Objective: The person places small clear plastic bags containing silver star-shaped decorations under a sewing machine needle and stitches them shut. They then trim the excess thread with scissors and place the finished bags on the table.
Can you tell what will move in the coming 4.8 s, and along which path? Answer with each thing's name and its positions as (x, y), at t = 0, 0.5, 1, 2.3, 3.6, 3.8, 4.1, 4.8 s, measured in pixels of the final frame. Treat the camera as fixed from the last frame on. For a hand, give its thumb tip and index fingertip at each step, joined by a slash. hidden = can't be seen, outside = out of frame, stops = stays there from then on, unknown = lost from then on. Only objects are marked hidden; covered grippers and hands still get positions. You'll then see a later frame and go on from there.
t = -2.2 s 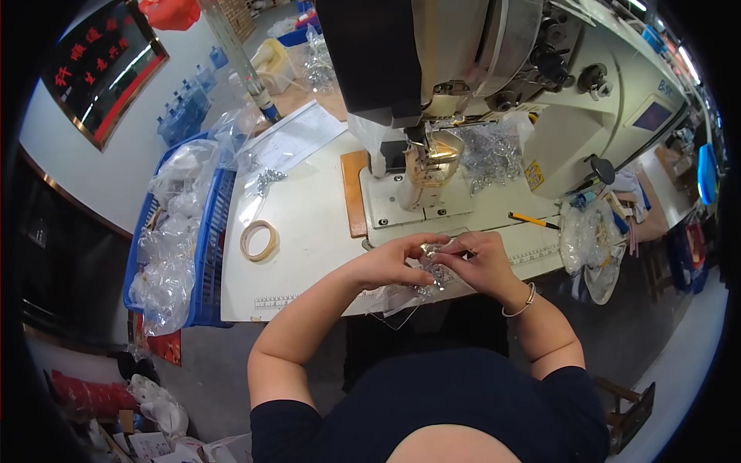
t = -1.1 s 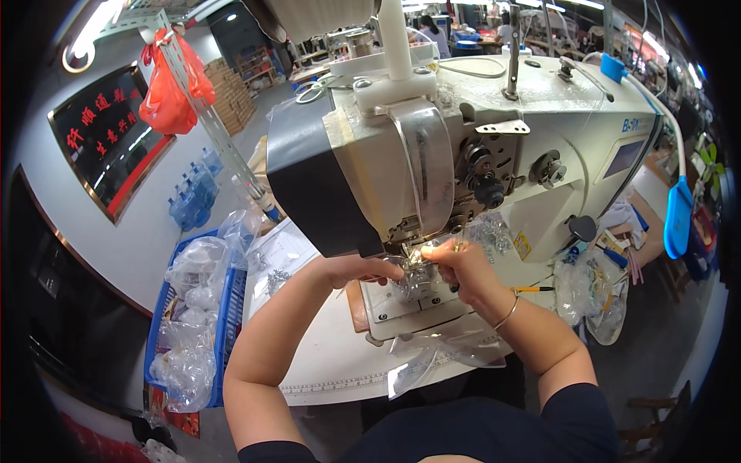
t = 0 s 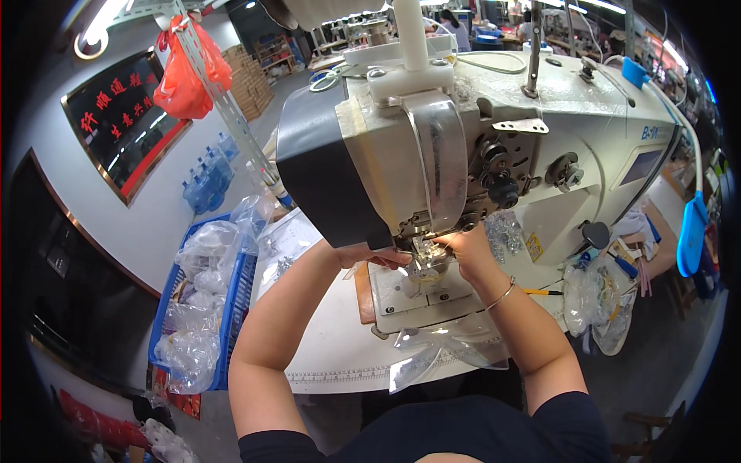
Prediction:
clear plastic piece with silver rhinestone decoration: (424, 264) (422, 264) (422, 266) (418, 359) (423, 361) (426, 371) (421, 379) (406, 356)
left hand: (410, 256)/(412, 212) (410, 262)/(410, 220) (407, 259)/(406, 210) (425, 372)/(412, 354) (424, 375)/(419, 352) (417, 383)/(424, 361) (414, 384)/(425, 363) (387, 365)/(397, 359)
right hand: (433, 235)/(432, 224) (436, 233)/(433, 223) (430, 231)/(431, 217) (441, 360)/(444, 348) (440, 359)/(443, 349) (446, 364)/(446, 352) (446, 369)/(443, 359) (436, 364)/(433, 350)

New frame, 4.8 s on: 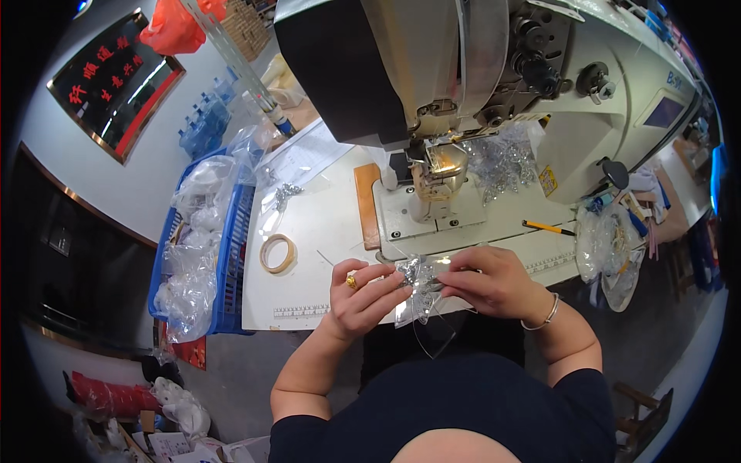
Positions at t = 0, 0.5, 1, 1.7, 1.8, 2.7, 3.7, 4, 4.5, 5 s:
clear plastic piece with silver rhinestone decoration: (417, 284) (411, 290) (409, 289) (405, 266) (400, 261) (383, 258) (252, 160) (289, 194) (295, 192) (280, 198)
thread snips: hidden hidden hidden (447, 248) (442, 247) (422, 241) (535, 262) stops
left hand: (395, 294)/(407, 286) (400, 287)/(400, 291) (402, 285)/(404, 284) (360, 252)/(327, 221) (376, 267)/(377, 240) (348, 237)/(376, 235) (253, 163)/(248, 160) (294, 192)/(290, 194) (300, 201)/(284, 181) (288, 196)/(277, 183)
right hand: (449, 294)/(447, 277) (438, 293)/(436, 282) (432, 293)/(432, 280) (419, 263)/(424, 256) (417, 265)/(421, 255) (399, 256)/(398, 246) (539, 261)/(538, 251) stops

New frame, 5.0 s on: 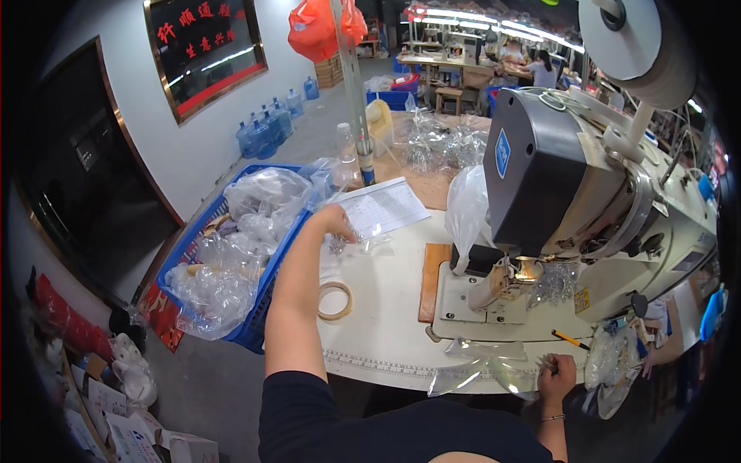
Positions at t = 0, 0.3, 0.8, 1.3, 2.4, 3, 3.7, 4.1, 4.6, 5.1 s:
clear plastic piece with silver rhinestone decoration: (342, 240) (340, 188) (373, 263) (377, 268) stops
silver rhinestone decoration: hidden hidden hidden hidden hidden (565, 361) (539, 351) (504, 345) (497, 345) (497, 347)
clear plastic cutout: hidden hidden hidden (473, 362) (497, 342) (482, 354) (445, 309) (478, 344) (477, 351) (477, 355)
thread snips: (548, 365) (548, 365) (547, 364) (556, 348) (547, 354) (579, 358) (556, 348) (525, 339) (520, 342) (522, 344)
roll of beige tape: (332, 300) (332, 300) (332, 300) (297, 316) (309, 321) stops
left hand: (351, 241)/(342, 223) (329, 181)/(330, 181) (370, 268)/(372, 265) (307, 326)/(308, 317) (505, 348)/(504, 329) (482, 361)/(485, 346) (457, 332)/(465, 327) (485, 340)/(488, 331) stops
right hand: (553, 366)/(555, 357) (550, 367)/(553, 358) (551, 366)/(552, 356) (554, 346)/(558, 339) (528, 356)/(528, 351) (573, 352)/(569, 347) (541, 345)/(542, 346) (504, 340)/(505, 341) stops

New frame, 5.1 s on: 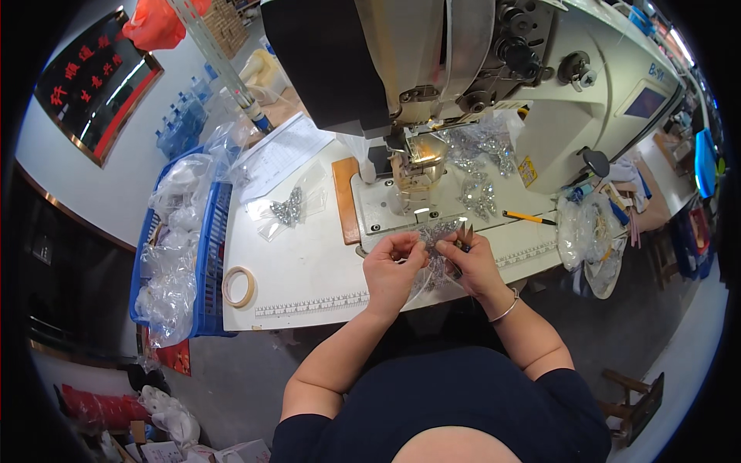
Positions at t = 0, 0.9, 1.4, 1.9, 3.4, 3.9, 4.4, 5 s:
silver rhinestone decoration: (435, 248) (440, 248) (441, 247) (441, 248) (439, 254) (433, 254) (425, 259) (422, 267)
thread snips: (464, 237) (471, 235) (472, 233) (472, 233) (466, 235) (461, 238) (451, 244) (457, 239)
left hand: (421, 245)/(416, 237) (426, 244)/(421, 236) (427, 242)/(423, 234) (428, 241)/(424, 234) (410, 236)/(415, 235) (405, 251)/(415, 237) (417, 257)/(420, 254) (413, 260)/(418, 250)
right hand: (440, 244)/(443, 245) (446, 240)/(450, 242) (447, 238)/(451, 238) (446, 240)/(450, 239) (438, 250)/(449, 248) (431, 255)/(443, 251) (427, 267)/(435, 250) (430, 247)/(430, 233)

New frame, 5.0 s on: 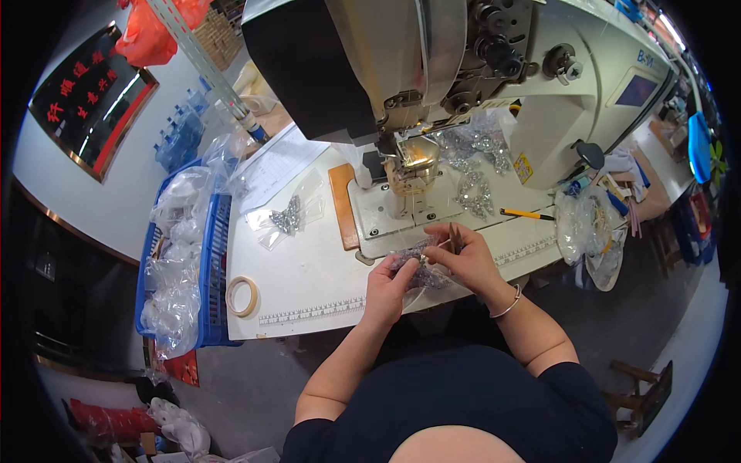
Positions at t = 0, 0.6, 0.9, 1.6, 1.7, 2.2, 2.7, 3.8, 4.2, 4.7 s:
silver rhinestone decoration: (420, 269) (417, 269) (407, 257) (380, 250) (379, 250) (385, 250) (386, 253) (388, 257) stops
clear plastic cutout: (423, 275) (422, 276) (408, 268) (374, 255) (371, 256) (382, 253) (382, 255) (383, 259) stops
thread snips: (454, 240) (456, 245) (448, 263) (472, 219) (477, 204) (417, 246) (420, 233) (431, 247) (444, 245) (432, 255)
left hand: (411, 262)/(416, 252) (409, 265)/(414, 248) (395, 258)/(389, 240) (378, 256)/(371, 233) (378, 258)/(370, 236) (366, 256)/(385, 232) (366, 260)/(381, 235) (368, 263)/(385, 238) (371, 264)/(379, 236) (375, 270)/(385, 243)
right hand: (427, 249)/(427, 235) (425, 259)/(432, 238) (424, 265)/(422, 253) (454, 220)/(449, 205) (462, 211)/(460, 196) (418, 247)/(410, 236) (407, 251)/(411, 247) (406, 254)/(415, 251) (411, 256)/(418, 254) (408, 261)/(422, 262)

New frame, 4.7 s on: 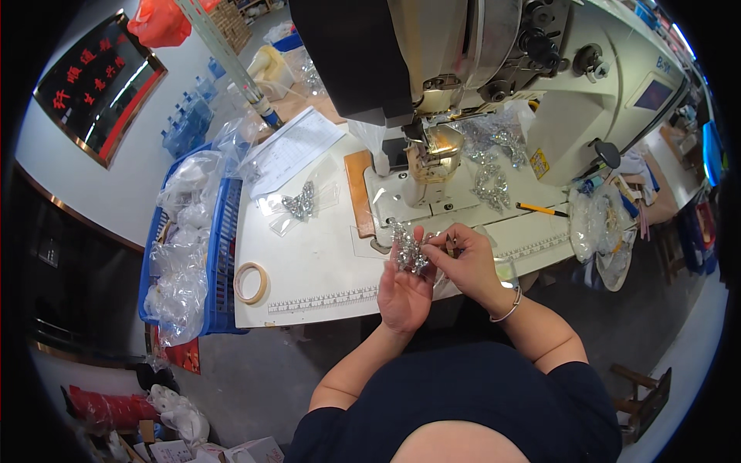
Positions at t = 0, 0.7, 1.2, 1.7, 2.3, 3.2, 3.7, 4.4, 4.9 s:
silver rhinestone decoration: (410, 250) (406, 258) (420, 261) (418, 260) (419, 260) (412, 264) (425, 257) (419, 261) (412, 259)
clear plastic cutout: (405, 251) (410, 262) (423, 268) (422, 268) (424, 269) (430, 273) (418, 261) (430, 266) (417, 260)
thread snips: (452, 245) (444, 238) (438, 233) (439, 233) (439, 232) (462, 253) (465, 249) (462, 265) (437, 260)
left hand: (393, 258)/(404, 232) (414, 263)/(410, 238) (401, 261)/(410, 238) (391, 257)/(406, 238) (417, 268)/(414, 244) (403, 267)/(408, 247) (413, 309)/(395, 277) (408, 266)/(406, 235) (415, 283)/(407, 240)
right hand: (427, 250)/(441, 252) (417, 252)/(420, 237) (421, 242)/(424, 219) (422, 239)/(423, 214) (421, 237)/(422, 218) (443, 256)/(433, 249) (443, 255)/(442, 254) (456, 252)/(456, 230) (431, 269)/(436, 259)

